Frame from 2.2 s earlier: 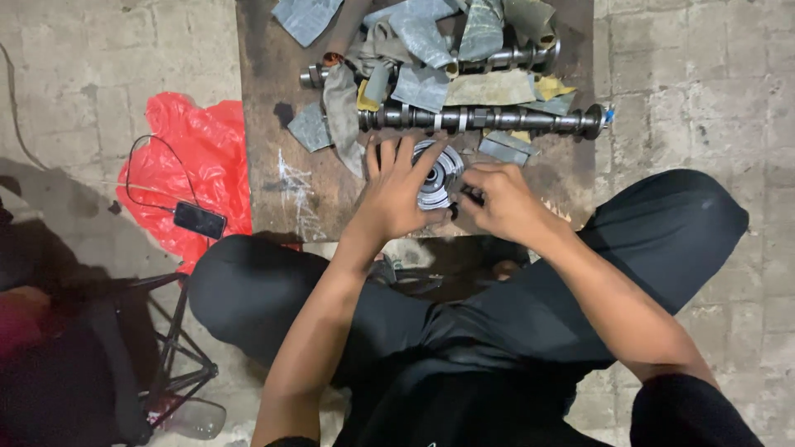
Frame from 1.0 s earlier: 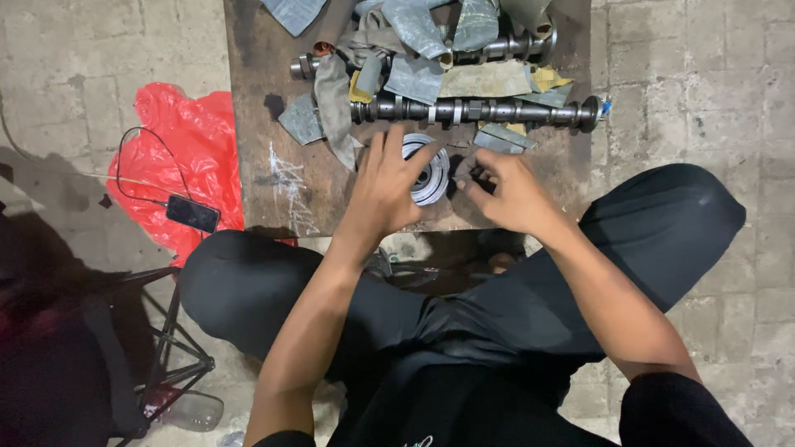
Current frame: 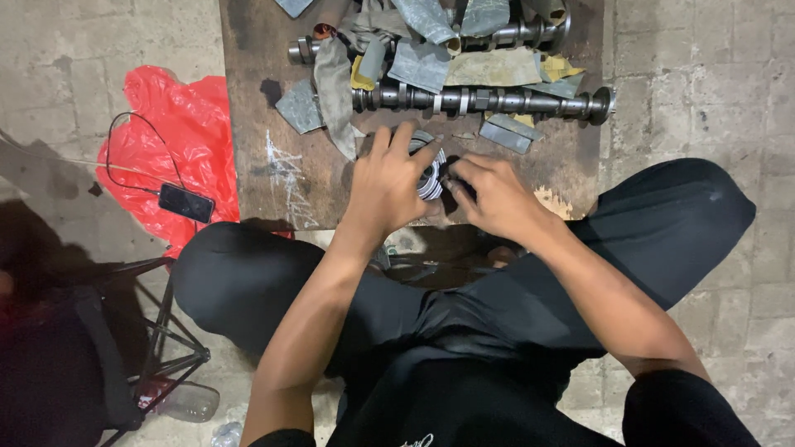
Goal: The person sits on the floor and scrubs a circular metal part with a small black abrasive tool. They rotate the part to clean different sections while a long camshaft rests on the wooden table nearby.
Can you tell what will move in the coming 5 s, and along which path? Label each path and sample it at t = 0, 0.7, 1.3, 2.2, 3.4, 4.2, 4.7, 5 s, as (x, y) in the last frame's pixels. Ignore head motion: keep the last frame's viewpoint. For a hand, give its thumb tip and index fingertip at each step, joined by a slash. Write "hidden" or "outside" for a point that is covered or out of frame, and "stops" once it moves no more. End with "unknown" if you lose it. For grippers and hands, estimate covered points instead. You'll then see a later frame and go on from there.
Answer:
small black abrasive tool: (455, 183) (453, 186) (454, 187) (454, 188) (456, 176) (480, 169) (465, 167) (462, 155)
left hand: (437, 207)/(434, 150) (442, 210)/(426, 158) (441, 212)/(429, 155) (436, 212)/(428, 153) (437, 211)/(428, 152) (427, 207)/(430, 148) (424, 205)/(432, 152) (428, 202)/(418, 142)
right hand: (454, 188)/(451, 183) (451, 190)/(450, 191) (452, 191)/(457, 193) (448, 189)/(453, 193) (454, 185)/(461, 185) (472, 178)/(469, 170) (455, 177)/(455, 162) (457, 162)/(456, 154)

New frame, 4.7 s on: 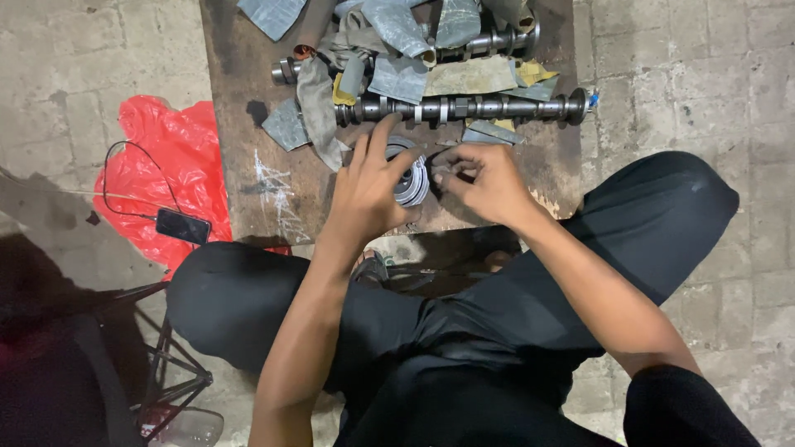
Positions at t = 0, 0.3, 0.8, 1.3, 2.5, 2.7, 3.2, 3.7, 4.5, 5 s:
small black abrasive tool: (448, 170) (444, 159) (437, 158) (437, 157) (437, 165) (434, 181) (438, 184) (441, 178) (457, 160) (445, 170)
left hand: (411, 210)/(415, 157) (415, 206)/(401, 148) (413, 214)/(402, 147) (412, 214)/(402, 145) (414, 210)/(402, 145) (414, 213)/(401, 147) (412, 205)/(401, 150) (417, 208)/(405, 154) (420, 228)/(417, 153) (415, 223)/(427, 153)
right hand: (439, 180)/(438, 166) (440, 166)/(438, 157) (439, 164)/(432, 159) (439, 165)/(434, 162) (437, 174)/(433, 170) (435, 190)/(429, 187) (437, 191)/(437, 191) (437, 187)/(440, 185) (453, 176)/(449, 157) (445, 183)/(439, 173)

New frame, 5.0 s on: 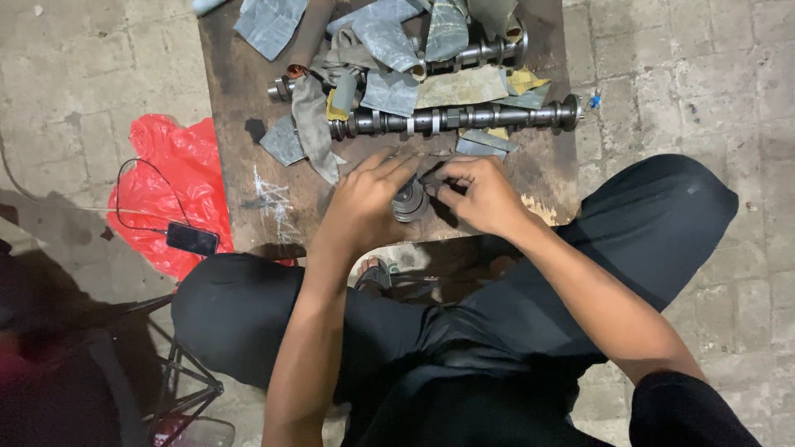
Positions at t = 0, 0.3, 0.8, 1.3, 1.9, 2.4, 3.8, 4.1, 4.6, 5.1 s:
left hand: (411, 233)/(420, 164) (417, 233)/(417, 164) (418, 230)/(418, 163) (417, 228)/(417, 163) (418, 229)/(418, 163) (422, 232)/(417, 165) stops

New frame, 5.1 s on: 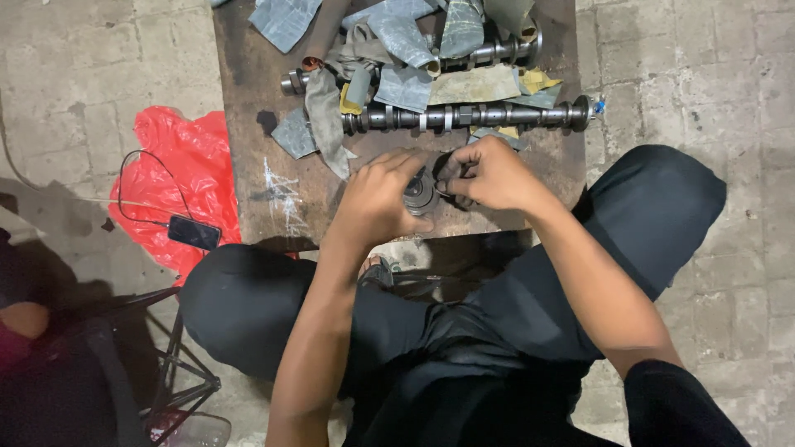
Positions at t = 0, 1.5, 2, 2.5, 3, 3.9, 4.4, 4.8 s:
left hand: (435, 226)/(425, 157) (433, 231)/(419, 163) (437, 229)/(423, 163) (429, 235)/(417, 170) (436, 236)/(423, 170) (416, 222)/(420, 160) (431, 224)/(428, 158) (422, 220)/(427, 165)

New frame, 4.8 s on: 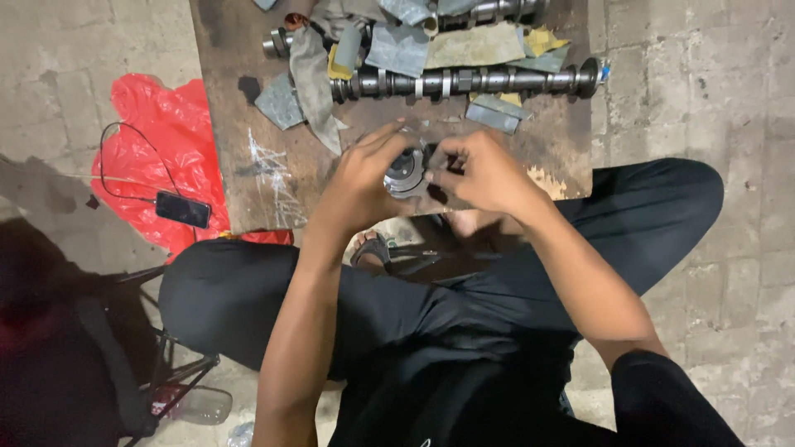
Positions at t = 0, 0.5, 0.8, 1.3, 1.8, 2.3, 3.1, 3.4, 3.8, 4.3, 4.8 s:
left hand: (415, 209)/(420, 148) (415, 203)/(417, 147) (419, 216)/(416, 152) (425, 221)/(413, 154) (413, 222)/(418, 152) (418, 226)/(413, 162) (416, 227)/(408, 164) (411, 227)/(411, 165) (412, 219)/(412, 163) (416, 225)/(410, 163) (412, 226)/(415, 159)
right hand: (435, 180)/(437, 173) (444, 163)/(445, 159) (442, 164)/(442, 161) (439, 179)/(439, 172) (441, 178)/(444, 170) (442, 187)/(443, 179) (437, 181)/(443, 174) (437, 180)/(441, 171) (440, 175)/(442, 173) stops

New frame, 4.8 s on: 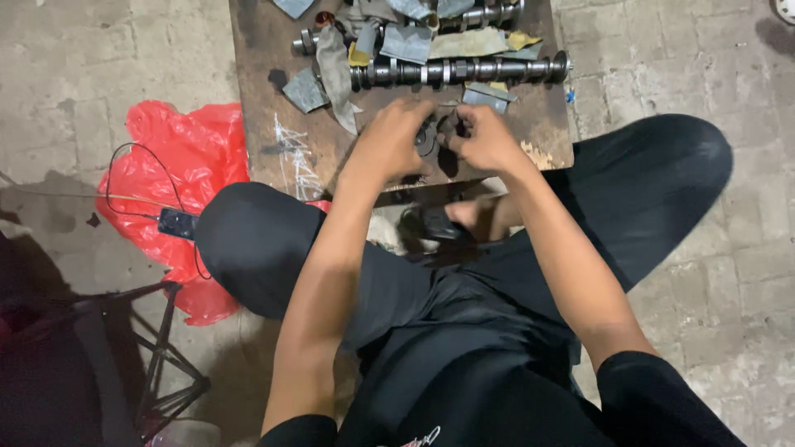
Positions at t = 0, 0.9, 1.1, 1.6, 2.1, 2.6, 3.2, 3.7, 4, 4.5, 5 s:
round silver metal part: (416, 132) (417, 131) (417, 129) (407, 132) (419, 125) (420, 127) (431, 126) (430, 128) (429, 130) stops
small black abrasive tool: (453, 128) (453, 133) (449, 131) (452, 129) (454, 126) (463, 128) (474, 135) (475, 135) (480, 126) (472, 129) (463, 135)
left hand: (422, 182)/(425, 117) (431, 175)/(427, 120) (424, 166)/(429, 116) (424, 168)/(427, 126) (437, 160)/(439, 118) (435, 164)/(443, 113) (431, 169)/(435, 106) (446, 166)/(432, 103) (452, 163)/(429, 118) (451, 170)/(439, 100) (445, 161)/(442, 107)
right hand: (447, 140)/(446, 136) (449, 142)/(455, 141) (446, 137)/(450, 136) (445, 135)/(450, 135) (453, 134)/(456, 130) (456, 133)/(461, 130) (466, 141)/(472, 135) (468, 143)/(471, 139) (475, 135)/(479, 130) (467, 141)/(463, 132) (458, 145)/(465, 141)

